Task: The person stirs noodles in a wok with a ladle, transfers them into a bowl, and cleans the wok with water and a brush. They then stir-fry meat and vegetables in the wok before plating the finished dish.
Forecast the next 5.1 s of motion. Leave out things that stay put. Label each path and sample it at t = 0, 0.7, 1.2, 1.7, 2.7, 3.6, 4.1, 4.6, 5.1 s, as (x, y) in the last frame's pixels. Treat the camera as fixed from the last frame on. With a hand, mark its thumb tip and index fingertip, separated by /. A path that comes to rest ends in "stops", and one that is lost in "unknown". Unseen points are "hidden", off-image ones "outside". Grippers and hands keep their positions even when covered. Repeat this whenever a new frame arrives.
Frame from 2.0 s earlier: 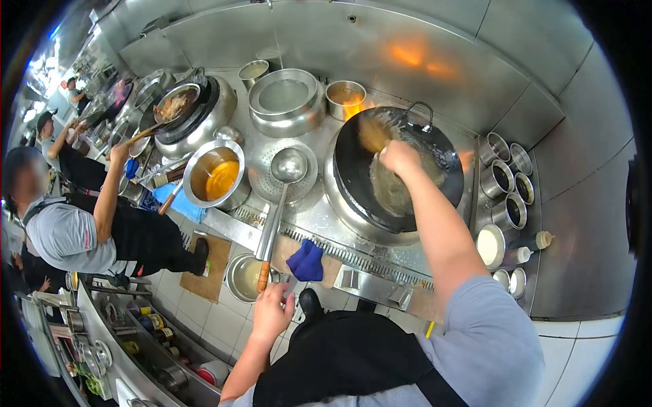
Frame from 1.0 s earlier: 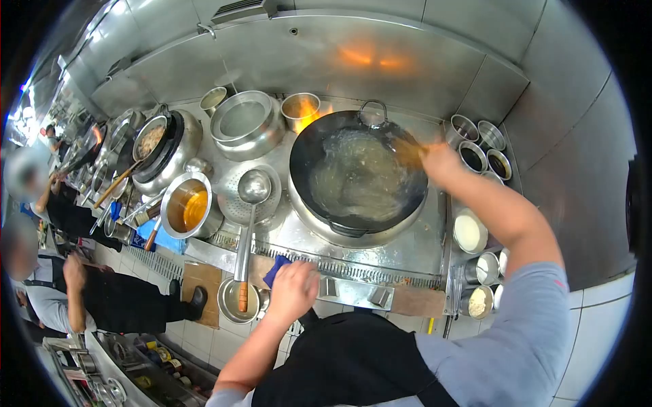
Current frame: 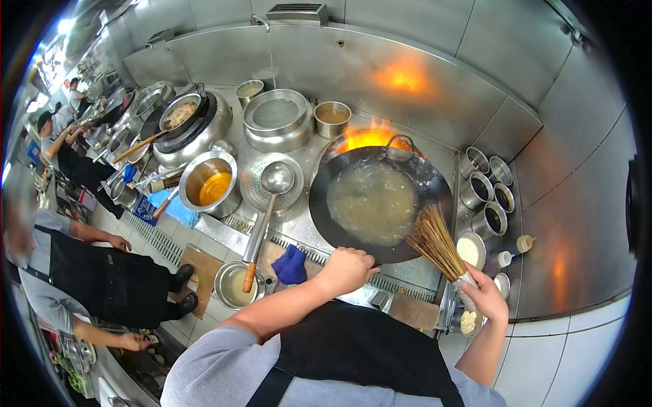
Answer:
black wok: (380, 205) (372, 163) (355, 162) (381, 183) stops
bamboo wok brush: (444, 252) (464, 239) (430, 271) (474, 218) (423, 120) (440, 157) (420, 146) (418, 162) (425, 187)
left hand: (374, 269)/(363, 267) (380, 211)/(364, 217) (373, 201)/(354, 212) (385, 246)/(375, 244) (385, 242)/(377, 241) (375, 248)/(381, 231) (372, 250)/(382, 231) stops
right hand: (461, 286)/(462, 263) (480, 276)/(486, 249) (414, 304)/(436, 282) (489, 257)/(491, 230) (425, 144)/(432, 139) (448, 175)/(451, 160) (430, 163)/(435, 159) (427, 179)/(429, 166) (434, 200)/(434, 193)

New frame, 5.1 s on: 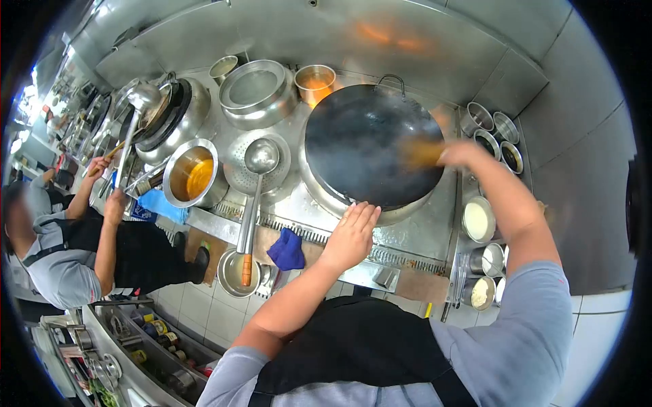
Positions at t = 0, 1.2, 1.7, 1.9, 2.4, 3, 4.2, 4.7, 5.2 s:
bamboo wok brush: (426, 154) (429, 239) stops
steel ladle with wooden grip: (254, 206) (258, 207) (274, 100) (267, 90) (277, 59) (263, 102) (267, 106) (340, 40) (477, 126)
perforated steel skimmer: (256, 168) (256, 168) (256, 168) (256, 168) (256, 168) (255, 164) (259, 158) (262, 153) (262, 153)
left hand: (369, 234)/(378, 208) (242, 273)/(250, 271) (213, 307)/(218, 302) (225, 311)/(227, 308) (213, 314)/(215, 314) (236, 235)/(246, 242) (246, 215)/(246, 214) (236, 282)/(238, 279) (263, 310)/(260, 313)
right hand: (436, 165)/(437, 156) (260, 260)/(269, 263) (269, 142)/(274, 144) (260, 121)/(262, 127) (260, 63)/(263, 67) (254, 118)/(256, 120) (252, 103)/(256, 102) (332, 27)/(337, 28) (482, 130)/(487, 132)

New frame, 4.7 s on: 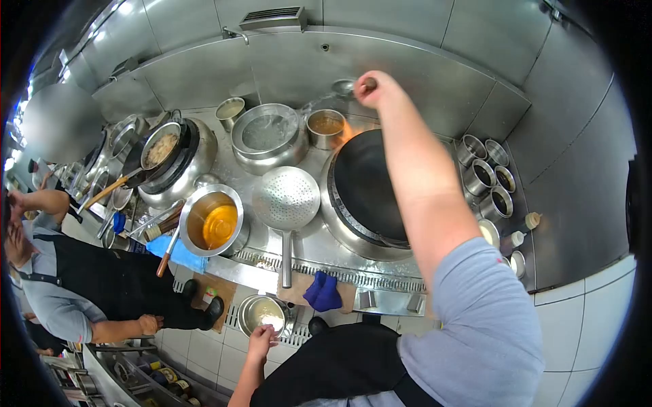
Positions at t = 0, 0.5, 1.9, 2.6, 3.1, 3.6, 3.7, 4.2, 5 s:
steel ladle with wooden grip: (356, 88) (481, 162) (479, 205) (328, 327) (257, 406) (250, 403) outside outside outside
left hand: (270, 328)/(270, 325) (295, 352)/(292, 356) (311, 375)/(306, 372) outside outside outside outside outside unknown
right hand: (360, 78)/(364, 79) (485, 164)/(490, 165) (488, 252)/(486, 250) (366, 336)/(363, 338) outside (289, 404)/(292, 403) outside/(291, 406) outside outside

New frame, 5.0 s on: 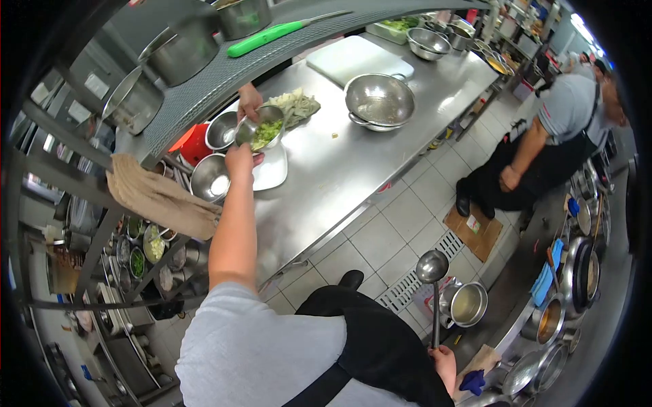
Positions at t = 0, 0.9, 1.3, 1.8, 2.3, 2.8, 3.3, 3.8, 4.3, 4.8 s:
steel ladle with wooden grip: (436, 310) (542, 369) (540, 361) (539, 395) outside outside outside outside outside outside
small steel bowl: (261, 129) (358, 164) (402, 233) (464, 260) (483, 289) (469, 323) (462, 326) (472, 359) outside (493, 403)
left hand: (246, 144)/(249, 144) (388, 214)/(386, 214) (441, 281)/(439, 284) (512, 296)/(507, 300) (527, 328)/(521, 330) (515, 355)/(511, 353) (513, 356)/(508, 354) (513, 386)/(508, 387) outside outside
right hand: (431, 347)/(430, 351) (520, 381)/(515, 383) (524, 370)/(520, 371) outside outside outside outside outside outside outside

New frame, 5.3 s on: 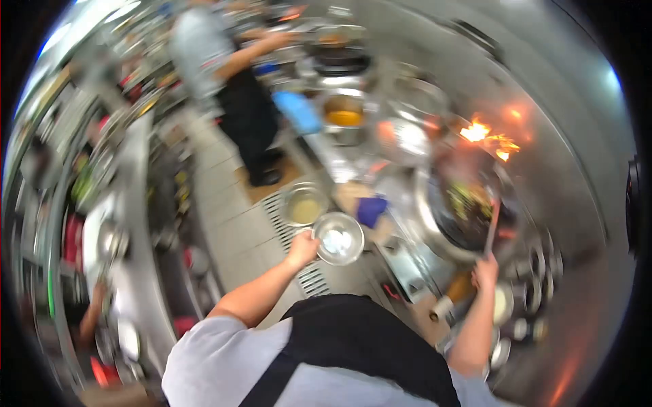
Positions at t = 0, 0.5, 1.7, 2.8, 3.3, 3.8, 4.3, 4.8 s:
steel ladle with wooden grip: (493, 228) (492, 220) (493, 228) (501, 234) (467, 233) (486, 223) (506, 257) (498, 240)
dark blue cloth: (371, 211) (371, 211) (371, 211) (374, 209) (345, 207) (364, 222) (357, 243) (359, 250)
small steel bowl: (338, 238) (148, 280) hidden hidden hidden hidden hidden hidden
left hand: (315, 238)/(317, 236) (150, 294)/(154, 293) (337, 231)/(334, 237) (380, 205)/(377, 204) (347, 190)/(357, 202) (369, 203)/(375, 219) (362, 225)/(367, 238) (366, 232)/(369, 246)
right hand: (479, 261)/(483, 249) (491, 263)/(492, 247) (482, 272)/(488, 260) (487, 280)/(498, 272) (459, 293)/(464, 283) (472, 256)/(480, 250) (513, 322)/(521, 303) (488, 297)/(496, 287)

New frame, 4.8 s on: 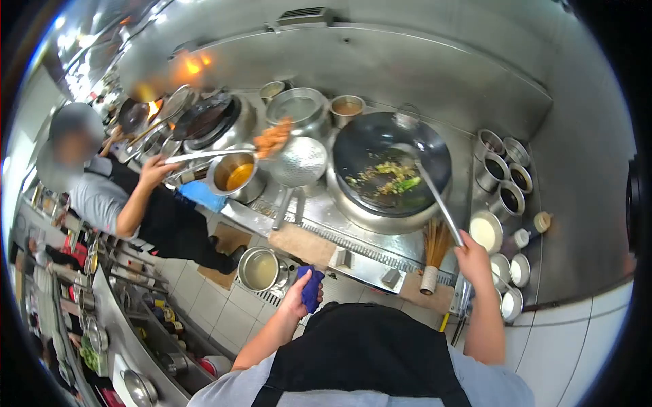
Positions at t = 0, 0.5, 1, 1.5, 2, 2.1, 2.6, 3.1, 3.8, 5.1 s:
black wok: (391, 164) (391, 164) (391, 164) (391, 164) (391, 162) (390, 162) (385, 170) (384, 170) (386, 169) (381, 177)
steel ladle with wooden grip: (433, 191) (448, 200) (431, 174) (421, 201) (432, 224) (432, 210) (414, 227) (414, 219) (394, 225) (386, 209)
dark blue cloth: (311, 288) (292, 277) (292, 282) (341, 234) (367, 213) (363, 212) (368, 228) (362, 222) (360, 221) (353, 242)
left hand: (307, 270)/(319, 278) (286, 258)/(302, 268) (287, 264)/(301, 272) (331, 212)/(350, 224) (364, 191)/(373, 202) (364, 191)/(371, 204) (367, 211)/(369, 210) (361, 206)/(363, 208) (361, 199)/(365, 204) (354, 227)/(357, 227)
right hand: (459, 249)/(462, 232) (443, 251)/(451, 240) (428, 218)/(433, 206) (460, 257)/(459, 234) (473, 286)/(474, 262) (462, 264)/(465, 245) (466, 294)/(464, 268) (460, 294)/(465, 261) (437, 301)/(442, 272) (399, 279)/(411, 254)

